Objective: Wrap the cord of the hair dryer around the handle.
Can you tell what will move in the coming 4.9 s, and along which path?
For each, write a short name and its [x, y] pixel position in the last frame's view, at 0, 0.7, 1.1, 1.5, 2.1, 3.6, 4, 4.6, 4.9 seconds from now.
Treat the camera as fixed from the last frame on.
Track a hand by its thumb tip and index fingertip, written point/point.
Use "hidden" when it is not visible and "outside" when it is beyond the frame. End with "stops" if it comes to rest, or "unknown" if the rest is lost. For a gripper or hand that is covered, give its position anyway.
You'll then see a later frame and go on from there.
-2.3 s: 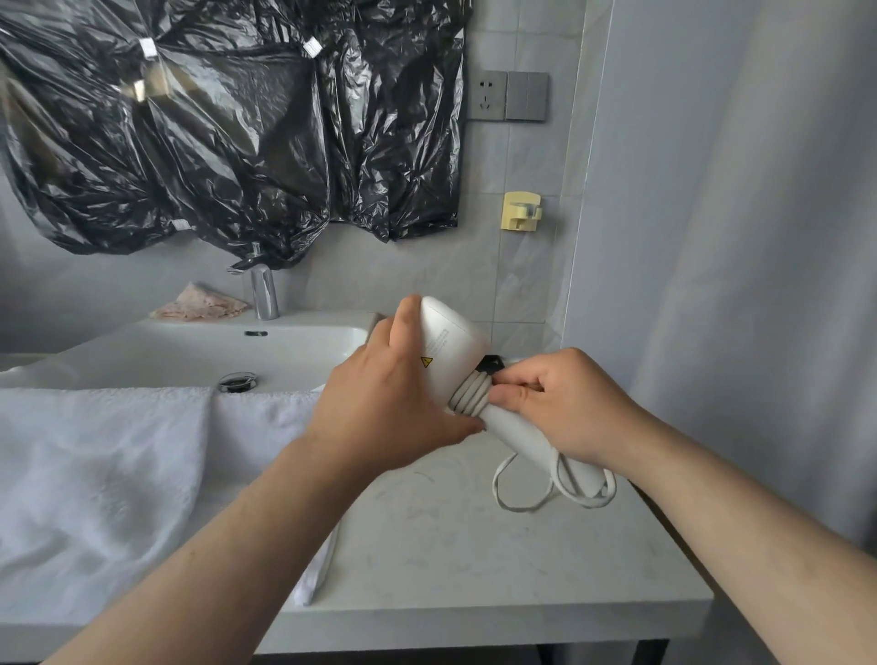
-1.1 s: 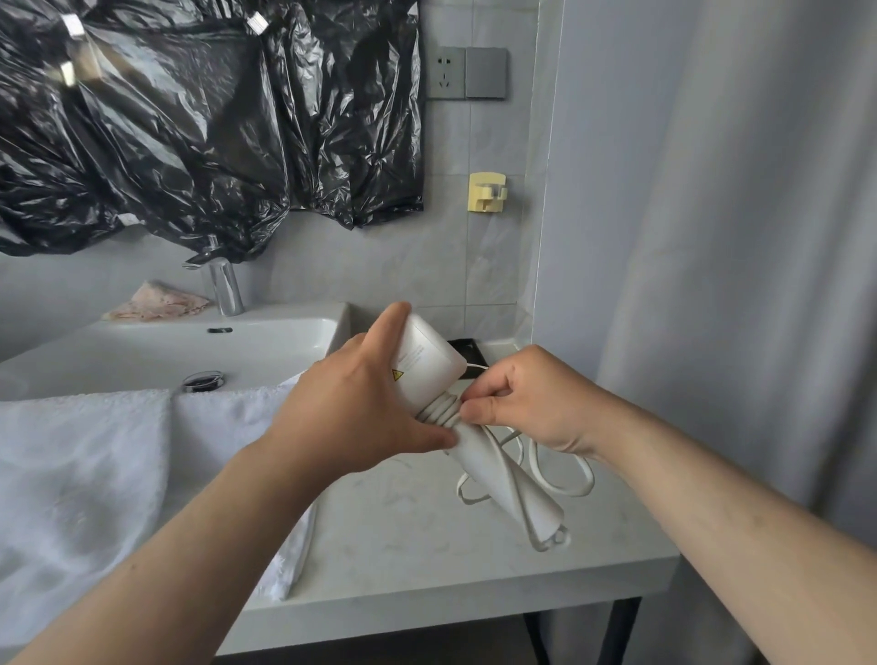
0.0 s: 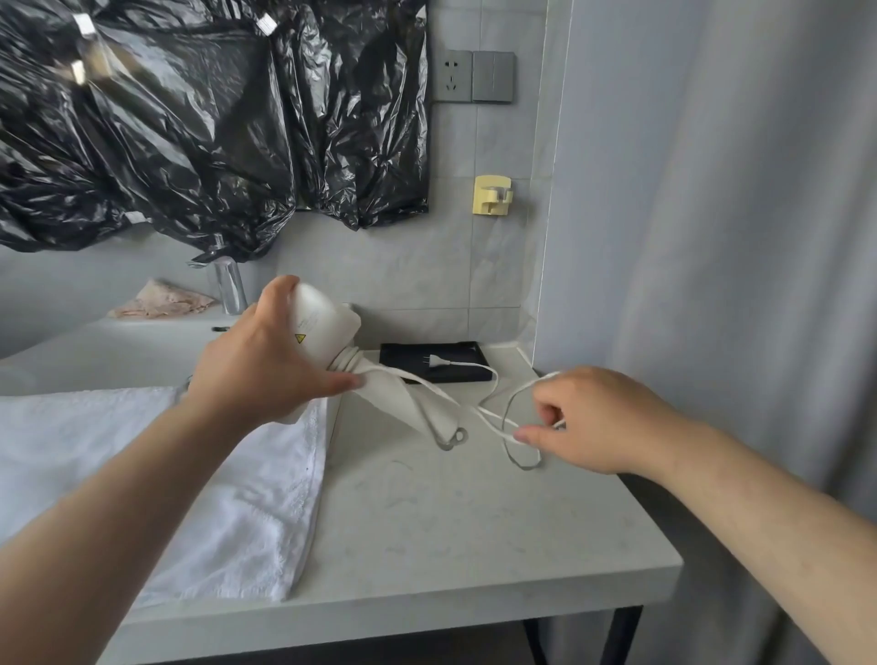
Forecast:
white hair dryer: [340, 357] [391, 360] [405, 341] [394, 321] [373, 310] [425, 354] [423, 370] [440, 394] [441, 388]
white power cord with plug: [486, 414] [441, 370] [475, 383] [460, 420] [405, 356] [467, 365] [460, 383] [475, 413] [466, 396]
left hand: [366, 382]/[296, 288] [407, 400]/[348, 260] [419, 390]/[354, 230] [409, 345]/[356, 275] [396, 318]/[291, 242] [447, 366]/[341, 257] [429, 356]/[382, 314] [451, 389]/[414, 316] [448, 375]/[410, 309]
right hand: [517, 432]/[560, 423] [449, 354]/[437, 371] [448, 342]/[440, 346] [439, 337]/[433, 305] [402, 372]/[389, 409] [447, 349]/[459, 351] [452, 366]/[459, 365] [456, 404]/[480, 415] [464, 380]/[444, 412]

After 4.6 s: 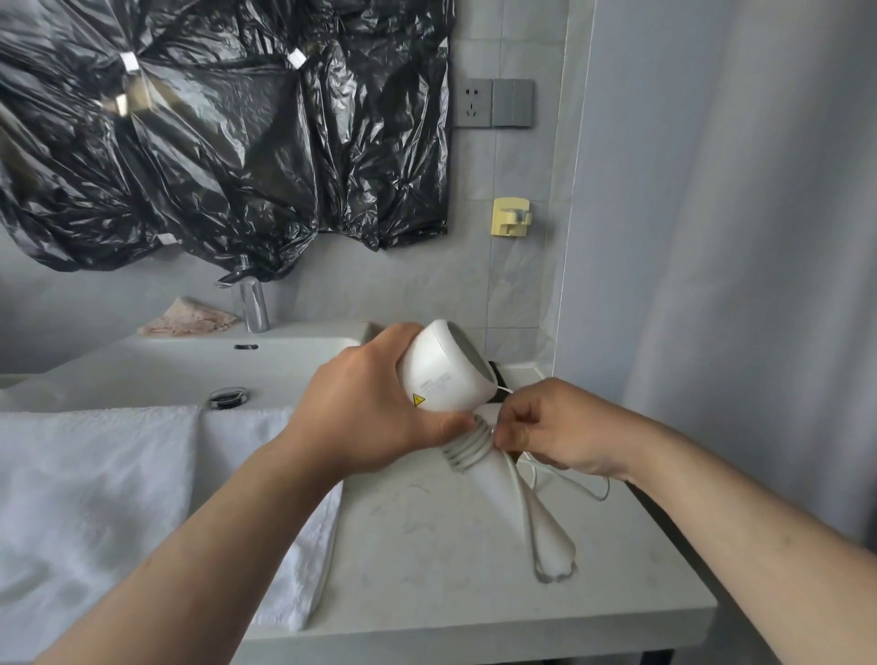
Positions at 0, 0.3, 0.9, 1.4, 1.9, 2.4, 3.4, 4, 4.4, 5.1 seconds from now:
white hair dryer: [463, 422] [465, 416] [477, 405] [468, 388] [442, 375] [428, 371] [447, 396] [452, 402] [457, 400] [460, 407]
white power cord with plug: [499, 441] [490, 424] [496, 414] [492, 401] [469, 389] [448, 392] [475, 420] [473, 411] [478, 409] [480, 419]
left hand: [475, 418]/[437, 342] [473, 404]/[434, 336] [503, 451]/[446, 290] [502, 426]/[430, 313] [451, 367]/[399, 343] [442, 374]/[368, 317] [452, 401]/[395, 322] [479, 459]/[393, 288] [481, 436]/[409, 284] [458, 365]/[428, 326]
right hand: [479, 433]/[503, 444] [489, 409]/[467, 440] [509, 402]/[489, 426] [502, 378]/[486, 391] [470, 405]/[456, 409] [450, 431]/[463, 460] [477, 412]/[469, 402] [486, 385]/[478, 413] [498, 387]/[478, 410] [504, 385]/[502, 413]

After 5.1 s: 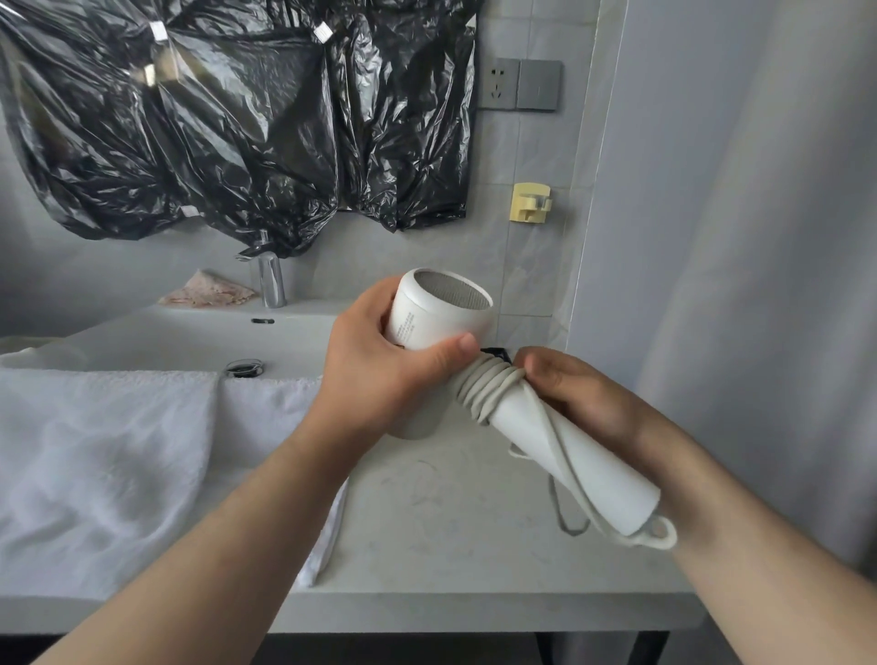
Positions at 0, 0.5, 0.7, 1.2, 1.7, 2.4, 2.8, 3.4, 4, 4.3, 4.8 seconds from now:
white hair dryer: [474, 380] [474, 382] [473, 384] [448, 356] [438, 343] [428, 354] [453, 371] [459, 367] [476, 372] [480, 374] [470, 386]
white power cord with plug: [493, 392] [492, 398] [493, 399] [472, 368] [459, 350] [449, 371] [468, 390] [480, 380] [490, 381] [495, 380] [488, 397]
left hand: [475, 337]/[446, 300] [473, 337]/[436, 291] [471, 337]/[431, 289] [431, 315]/[407, 316] [427, 314]/[377, 288] [433, 339]/[381, 293] [474, 356]/[424, 283] [460, 330]/[422, 294] [522, 419]/[427, 258] [523, 406]/[424, 264] [468, 350]/[426, 307]
right hand: [519, 358]/[515, 388] [495, 373]/[507, 371] [494, 371]/[501, 370] [480, 370]/[490, 370] [465, 380]/[448, 399] [458, 390]/[494, 418] [469, 377]/[483, 377] [508, 358]/[511, 366] [515, 363]/[524, 389] [517, 367]/[526, 389] [506, 361]/[484, 398]

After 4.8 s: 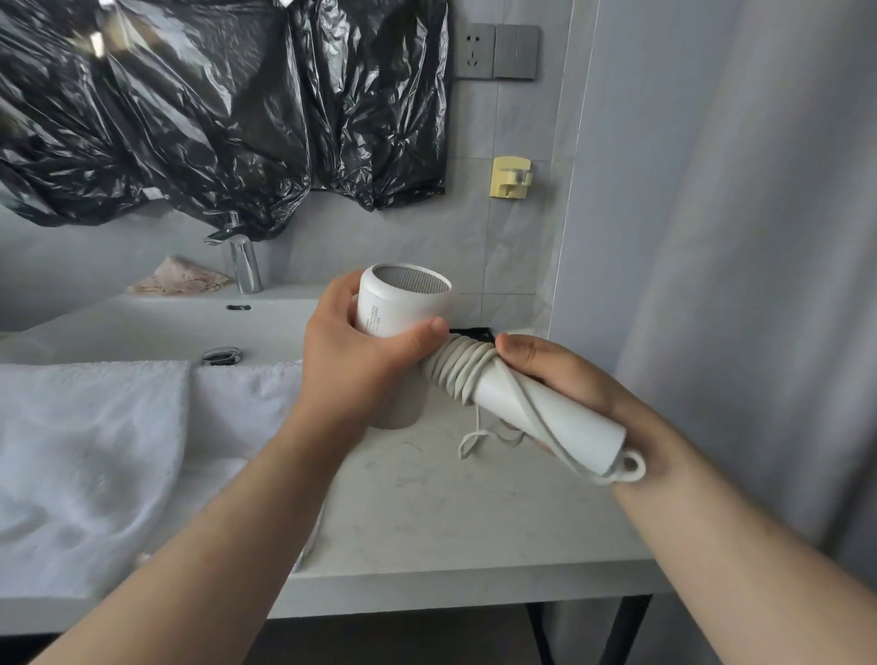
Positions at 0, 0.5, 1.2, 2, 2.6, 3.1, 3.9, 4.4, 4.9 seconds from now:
white hair dryer: [447, 362] [442, 362] [416, 314] [421, 311] [429, 323] [437, 341] [454, 354] [468, 355] [467, 358]
white power cord with plug: [466, 373] [459, 369] [441, 319] [452, 326] [458, 340] [453, 361] [470, 370] [481, 364] [481, 366]
left hand: [443, 324]/[399, 282] [428, 320]/[412, 322] [403, 274]/[369, 281] [420, 283]/[362, 252] [441, 300]/[380, 269] [449, 321]/[400, 260] [460, 314]/[426, 263] [515, 397]/[416, 246] [514, 386]/[436, 257]
right hand: [483, 334]/[463, 375] [477, 355]/[475, 356] [472, 360]/[460, 369] [481, 361]/[488, 388] [475, 361]/[495, 383] [468, 365]/[465, 363] [492, 353]/[461, 344] [503, 359]/[462, 365] [503, 357]/[465, 371]

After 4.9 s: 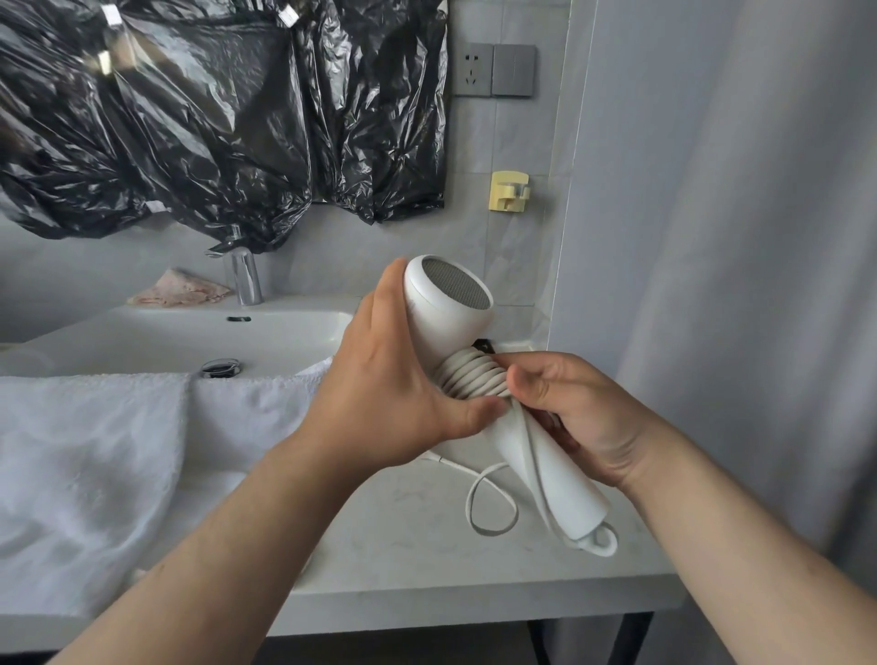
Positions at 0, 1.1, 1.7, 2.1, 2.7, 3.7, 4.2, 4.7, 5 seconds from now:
white hair dryer: [466, 373] [464, 369] [431, 351] [429, 353] [441, 354] [453, 380] [479, 395] [479, 393] [460, 419]
white power cord with plug: [480, 381] [486, 378] [456, 355] [457, 363] [464, 370] [475, 396] [499, 407] [499, 407] [479, 434]
left hand: [512, 401]/[435, 273] [445, 337]/[417, 339] [423, 330]/[369, 323] [435, 340]/[365, 311] [450, 345]/[380, 310] [457, 361]/[410, 313] [483, 363]/[434, 303] [471, 354]/[430, 306] [467, 377]/[428, 346]
right hand: [501, 373]/[463, 386] [520, 353]/[483, 388] [455, 416]/[459, 377] [474, 404]/[495, 425] [482, 401]/[493, 402] [485, 412]/[478, 416] [515, 400]/[478, 405] [549, 399]/[498, 400] [505, 424]/[479, 437]

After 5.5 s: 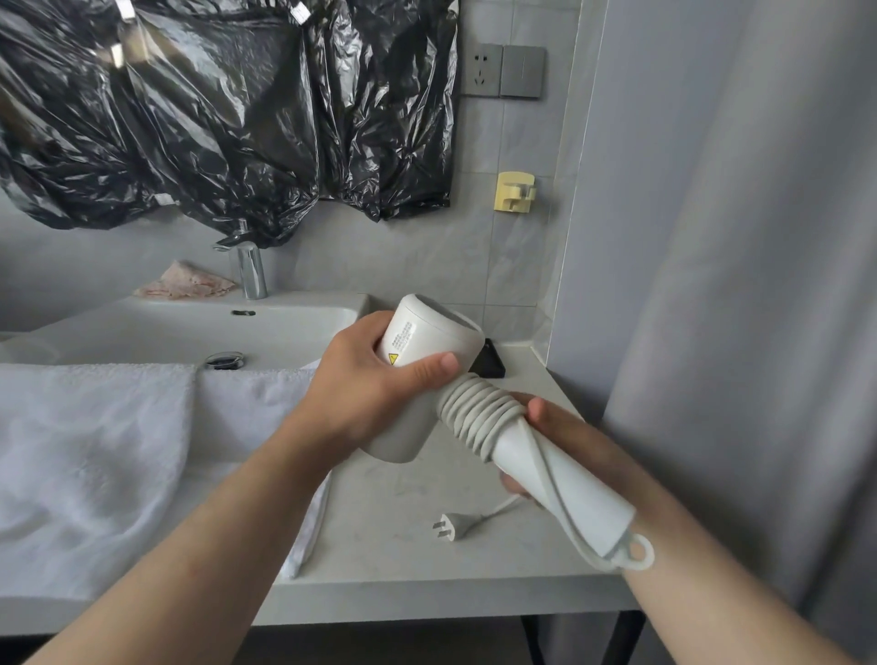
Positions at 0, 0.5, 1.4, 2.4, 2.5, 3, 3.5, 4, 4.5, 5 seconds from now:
white hair dryer: [466, 409] [459, 373] [419, 337] [435, 322] [436, 322] [450, 333] [445, 331] [420, 320] [403, 310] [409, 325]
white power cord with plug: [484, 418] [480, 379] [447, 343] [462, 340] [463, 340] [479, 344] [471, 334] [442, 316] [434, 310] [439, 332]
left hand: [459, 362]/[426, 355] [439, 330]/[420, 347] [410, 303]/[365, 313] [439, 287]/[384, 250] [441, 286]/[386, 252] [441, 291]/[407, 284] [419, 285]/[409, 304] [387, 285]/[385, 309] [377, 277]/[354, 303] [399, 291]/[344, 293]
right hand: [513, 393]/[476, 431] [519, 359]/[517, 355] [470, 404]/[444, 393] [488, 344]/[511, 342] [489, 344]/[519, 338] [526, 319]/[533, 329] [515, 300]/[517, 306] [489, 349]/[485, 353] [476, 364]/[479, 386] [484, 376]/[455, 360]

